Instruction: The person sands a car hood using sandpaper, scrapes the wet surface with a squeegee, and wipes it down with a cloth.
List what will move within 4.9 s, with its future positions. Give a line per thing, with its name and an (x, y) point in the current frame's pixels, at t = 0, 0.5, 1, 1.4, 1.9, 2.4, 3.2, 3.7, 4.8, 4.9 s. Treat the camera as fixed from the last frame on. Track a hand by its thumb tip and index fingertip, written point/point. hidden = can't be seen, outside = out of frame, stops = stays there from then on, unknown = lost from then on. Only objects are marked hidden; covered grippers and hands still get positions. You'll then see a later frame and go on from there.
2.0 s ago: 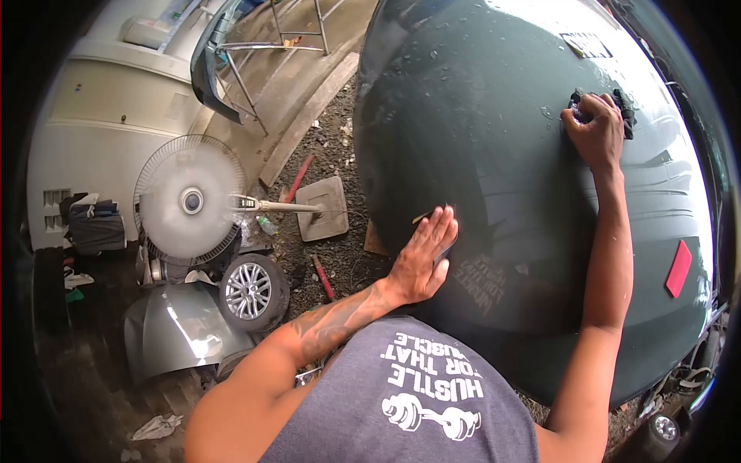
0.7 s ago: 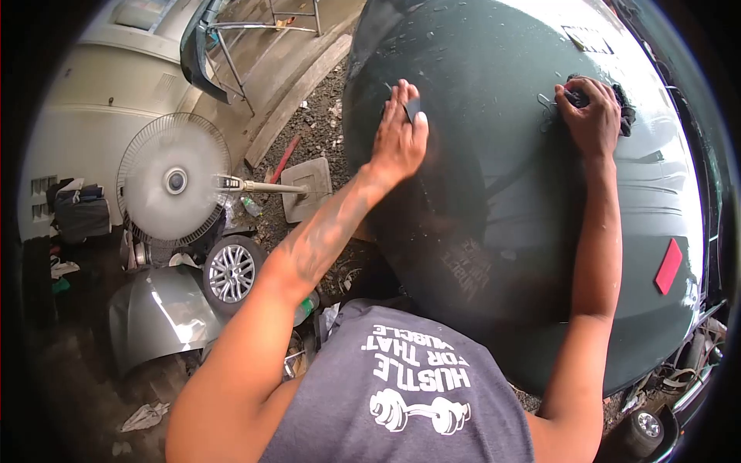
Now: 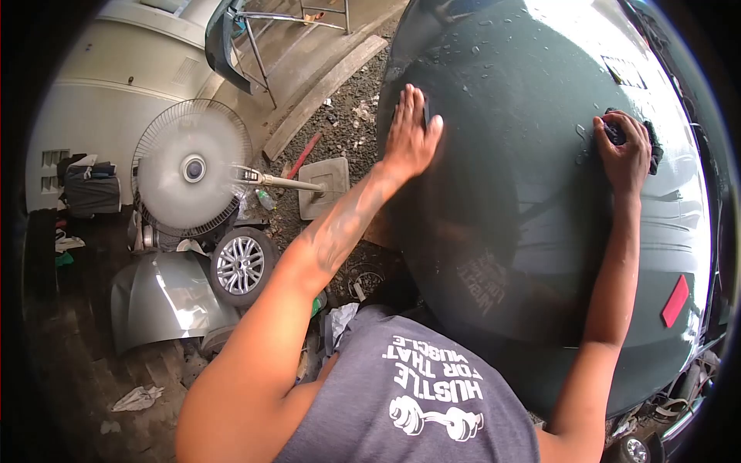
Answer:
dark grey sandpaper: (423, 112) (457, 214) (438, 193) (480, 168) (495, 173) (507, 238) (497, 167) (493, 155) (493, 188) (493, 204)
left hand: (441, 136)/(422, 99) (462, 227)/(462, 179) (446, 199)/(447, 156) (487, 184)/(486, 136) (501, 197)/(509, 154) (499, 241)/(523, 205) (501, 188)/(514, 151) (495, 181)/(506, 142) (494, 198)/(505, 156) (498, 206)/(514, 167)
right hand: (600, 124)/(610, 122) (600, 120)/(609, 116) (600, 118)/(610, 113) (600, 117)/(611, 113) (600, 117)/(612, 111) (599, 120)/(613, 114) (588, 112)/(600, 109) (586, 109)/(599, 102) (600, 118)/(613, 114) (600, 119)/(612, 114)

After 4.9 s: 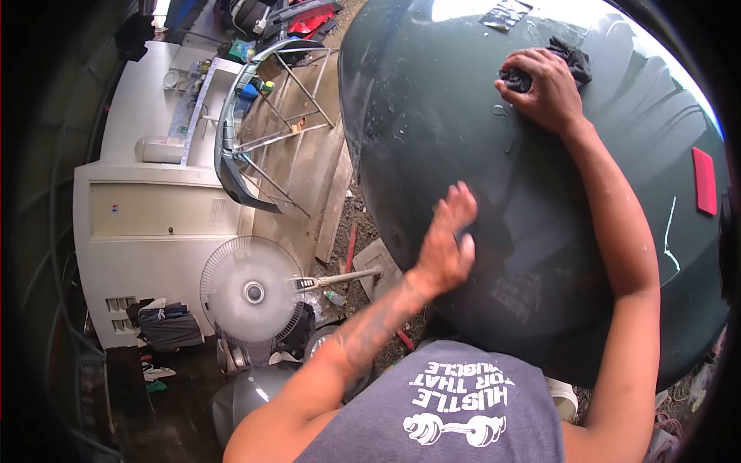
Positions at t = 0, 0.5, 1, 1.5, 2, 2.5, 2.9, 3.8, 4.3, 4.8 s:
dark grey sandpaper: (461, 227) (407, 148) (469, 229) (404, 159) (436, 210) (447, 245) (421, 224) (413, 205) (437, 256) (393, 180)
black cloth: (551, 67) (551, 68) (553, 70) (552, 69) (552, 67) (548, 68) (548, 70) (540, 70) stops
left hand: (466, 226)/(462, 185) (427, 167)/(413, 138) (465, 229)/(463, 186) (418, 167)/(410, 139) (444, 221)/(435, 183) (445, 236)/(436, 198) (424, 219)/(415, 185) (424, 219)/(412, 186) (436, 253)/(427, 216) (412, 198)/(396, 170)
right hand: (502, 84)/(512, 67) (503, 81)/(509, 65) (503, 80)/(511, 64) (502, 83)/(510, 68) (504, 81)/(511, 64) (504, 84)/(510, 65) (503, 82)/(509, 64) (506, 80)/(508, 63) (508, 97)/(519, 82) (514, 88)/(522, 83)

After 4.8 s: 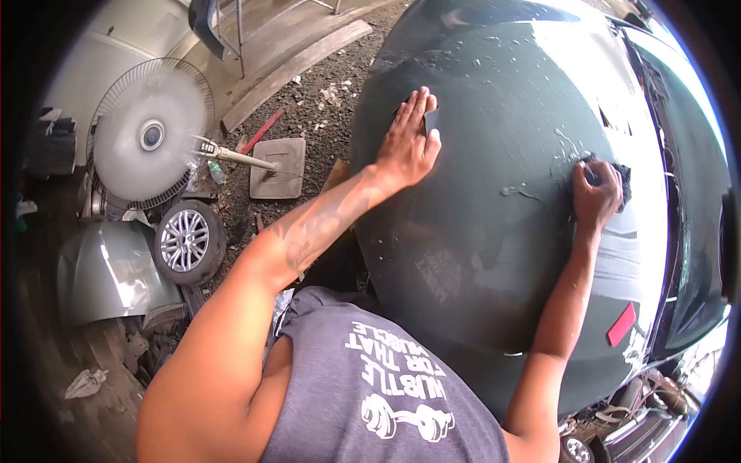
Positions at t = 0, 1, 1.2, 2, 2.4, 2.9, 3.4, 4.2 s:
dark grey sandpaper: (430, 120) (479, 222) (482, 242) (428, 188) (412, 143) (405, 150) (411, 197) (395, 146)
left hand: (433, 152)/(441, 115) (477, 246)/(497, 203) (481, 267)/(509, 229) (429, 191)/(445, 153) (418, 159)/(424, 120) (409, 166)/(407, 127) (413, 200)/(425, 161) (399, 159)/(401, 121)

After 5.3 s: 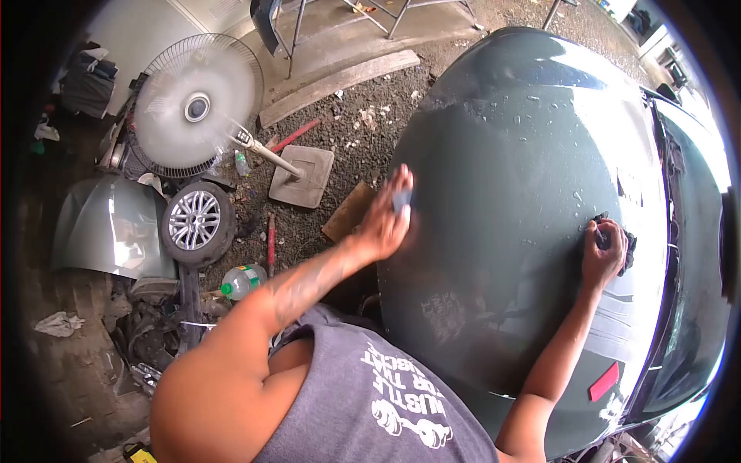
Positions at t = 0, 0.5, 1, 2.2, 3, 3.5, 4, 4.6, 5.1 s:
dark grey sandpaper: (402, 200) (405, 164) (392, 207) (407, 143) (407, 190) (416, 161) (439, 139) (469, 226) (490, 201)
left hand: (406, 201)/(407, 169) (407, 185)/(409, 154) (396, 209)/(400, 178) (407, 169)/(413, 150) (410, 193)/(413, 160) (419, 162)/(423, 135) (444, 161)/(447, 130) (471, 228)/(491, 197) (495, 219)/(504, 184)

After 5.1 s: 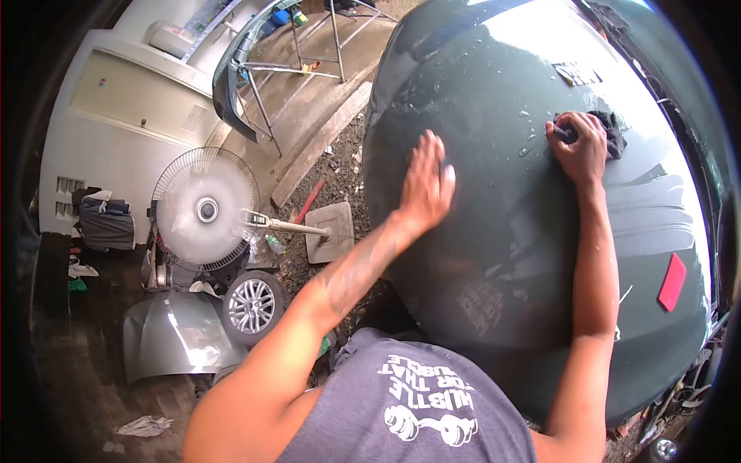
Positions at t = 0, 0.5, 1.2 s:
dark grey sandpaper: (442, 168) (472, 244) (451, 224)
left hand: (455, 181)/(447, 147) (468, 246)/(480, 209) (449, 221)/(461, 185)

